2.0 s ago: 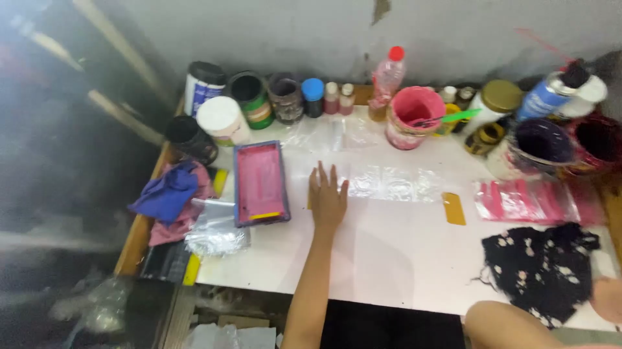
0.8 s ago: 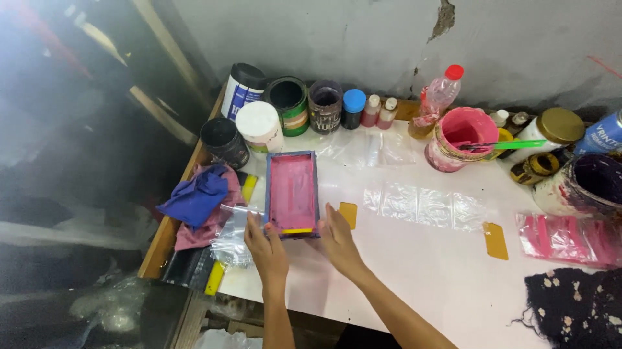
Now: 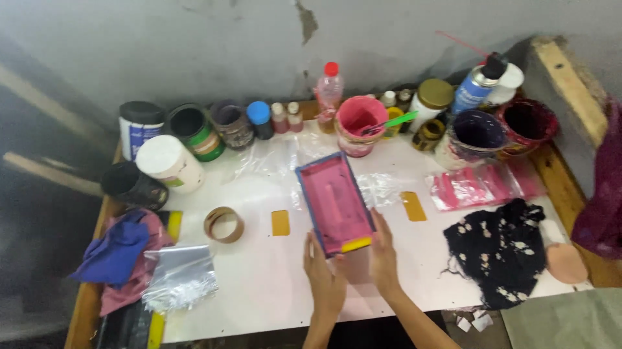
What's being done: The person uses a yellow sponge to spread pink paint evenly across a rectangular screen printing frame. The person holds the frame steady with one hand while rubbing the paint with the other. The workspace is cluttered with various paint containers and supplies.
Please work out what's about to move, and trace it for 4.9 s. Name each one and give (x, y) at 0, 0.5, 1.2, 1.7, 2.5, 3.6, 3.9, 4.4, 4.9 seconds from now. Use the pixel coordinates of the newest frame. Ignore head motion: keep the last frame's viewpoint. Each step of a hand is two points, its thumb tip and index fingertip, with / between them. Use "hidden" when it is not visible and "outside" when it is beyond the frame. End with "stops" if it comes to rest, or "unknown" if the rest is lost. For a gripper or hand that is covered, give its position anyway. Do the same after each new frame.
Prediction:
rectangular screen printing frame with pink paint: (335, 204) (394, 200) (394, 196) (393, 197) (398, 197) stops
yellow sponge squeegee: (356, 244) (410, 233) (414, 228) (414, 228) (414, 228) (417, 232) (414, 229) (412, 173) (405, 178)
left hand: (340, 255)/(311, 232) (395, 239)/(372, 212) (398, 236)/(376, 209) (399, 235)/(377, 207) (401, 235)/(383, 207) (422, 248)/(386, 198) (420, 242)/(386, 197) (421, 239)/(387, 197) (421, 237)/(387, 198)
right hand: (375, 234)/(372, 211) (436, 226)/(432, 212) (436, 220)/(432, 207) (433, 219)/(435, 207) (436, 225)/(441, 211) (420, 237)/(416, 226) (417, 231)/(412, 226) (413, 176)/(407, 172) (413, 179)/(408, 183)

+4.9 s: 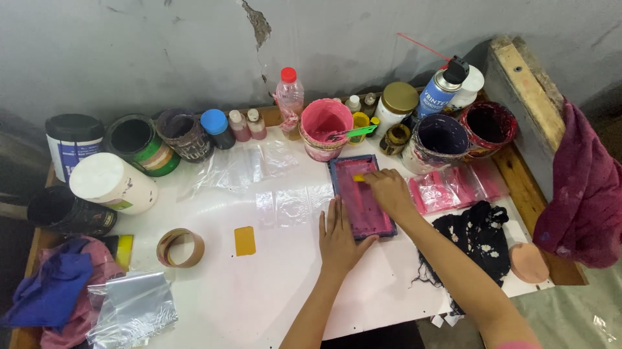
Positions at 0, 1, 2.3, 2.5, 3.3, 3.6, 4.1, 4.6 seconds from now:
yellow sponge squeegee: (362, 178) (374, 181) (357, 191) (354, 177) (359, 212) (361, 218) (361, 217) (358, 171)
left hand: (380, 236)/(345, 201) (380, 238)/(344, 201) (379, 237)/(344, 202) (378, 237)/(344, 202) (378, 237)/(345, 201) (369, 234)/(344, 200) (339, 192)/(339, 173) (339, 194)/(338, 174)
right hand: (370, 179)/(366, 183) (371, 188)/(378, 190) (355, 197)/(361, 197) (356, 181)/(358, 181) (365, 217)/(361, 212) (369, 229)/(365, 218) (370, 218)/(363, 215) (361, 176)/(355, 176)

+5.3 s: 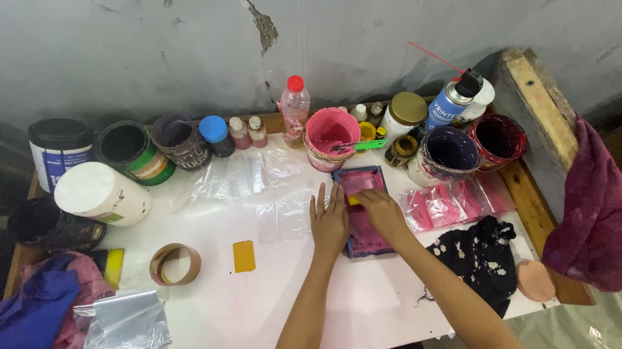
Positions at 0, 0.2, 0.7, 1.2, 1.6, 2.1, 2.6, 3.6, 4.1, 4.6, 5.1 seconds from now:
yellow sponge squeegee: (356, 200) (361, 217) (369, 201) (366, 191) (373, 223) (381, 220) (365, 211) (364, 190) (356, 194) (361, 218) (366, 204)
right hand: (362, 200)/(354, 197) (369, 219)/(359, 214) (378, 205)/(367, 204) (375, 193)/(363, 190) (381, 225)/(370, 221) (382, 230)/(379, 225) (362, 215)/(366, 216) (358, 196)/(363, 194) (360, 195)/(354, 193) (368, 220)/(359, 218) (370, 210)/(363, 207)

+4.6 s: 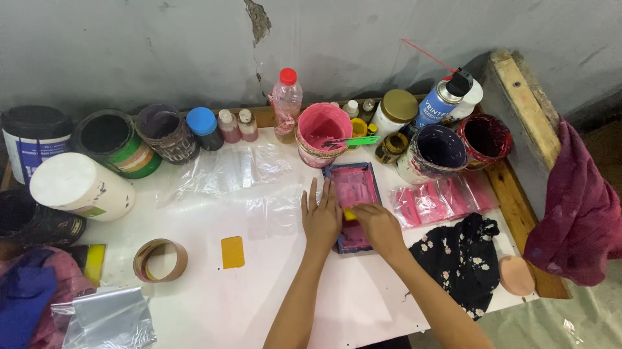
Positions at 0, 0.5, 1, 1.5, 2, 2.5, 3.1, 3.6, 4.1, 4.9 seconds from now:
yellow sponge squeegee: (352, 214) (358, 199) (345, 183) (350, 208) (356, 233) (354, 179) (361, 216) (366, 229) (356, 207) (354, 195)
right hand: (359, 216)/(350, 214) (361, 206)/(355, 203) (345, 181)/(338, 179) (355, 207)/(348, 205) (360, 232)/(353, 232) (356, 181)/(349, 180) (370, 219)/(361, 214) (367, 236)/(365, 231) (355, 213)/(360, 216) (354, 200)/(354, 198)

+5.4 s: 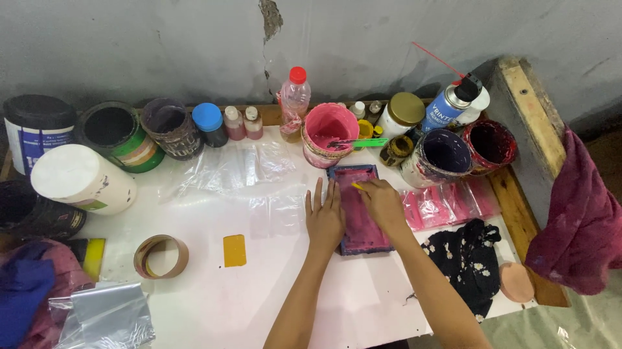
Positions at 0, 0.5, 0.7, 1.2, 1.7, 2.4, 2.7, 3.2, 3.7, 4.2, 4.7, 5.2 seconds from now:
yellow sponge squeegee: (359, 187) (358, 209) (361, 222) (367, 202) (357, 194) (366, 231) (374, 223) (370, 205) (371, 193) (369, 183) (360, 184) (350, 192)
right hand: (361, 192)/(355, 187) (365, 208)/(356, 205) (369, 222)/(359, 219) (373, 205)/(364, 204) (367, 201)/(359, 196) (372, 242)/(369, 233) (369, 233)/(371, 227) (366, 212)/(368, 210) (366, 200)/(370, 201) (363, 189)/(366, 192) (358, 189)/(360, 190) (357, 198)/(351, 191)

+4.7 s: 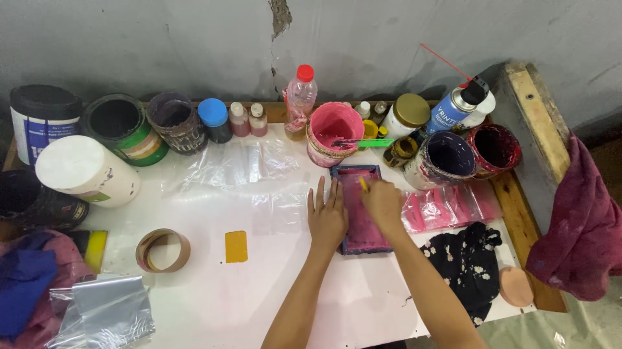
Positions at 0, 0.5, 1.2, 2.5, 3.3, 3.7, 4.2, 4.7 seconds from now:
yellow sponge squeegee: (363, 184) (354, 192) (358, 220) (352, 187) (359, 226) (360, 225) (359, 223) (365, 230)
left hand: (341, 205)/(340, 183) (341, 205)/(340, 183) (342, 205)/(341, 184) (342, 205)/(342, 182) (343, 204)/(342, 183) (365, 232)/(344, 196) (377, 253)/(343, 207) (376, 255)/(342, 207)
right hand: (362, 189)/(363, 190) (360, 198)/(354, 191) (367, 225)/(358, 220) (357, 186)/(349, 184) (369, 225)/(359, 222) (368, 225)/(359, 222) (366, 227)/(358, 223) (374, 229)/(363, 229)

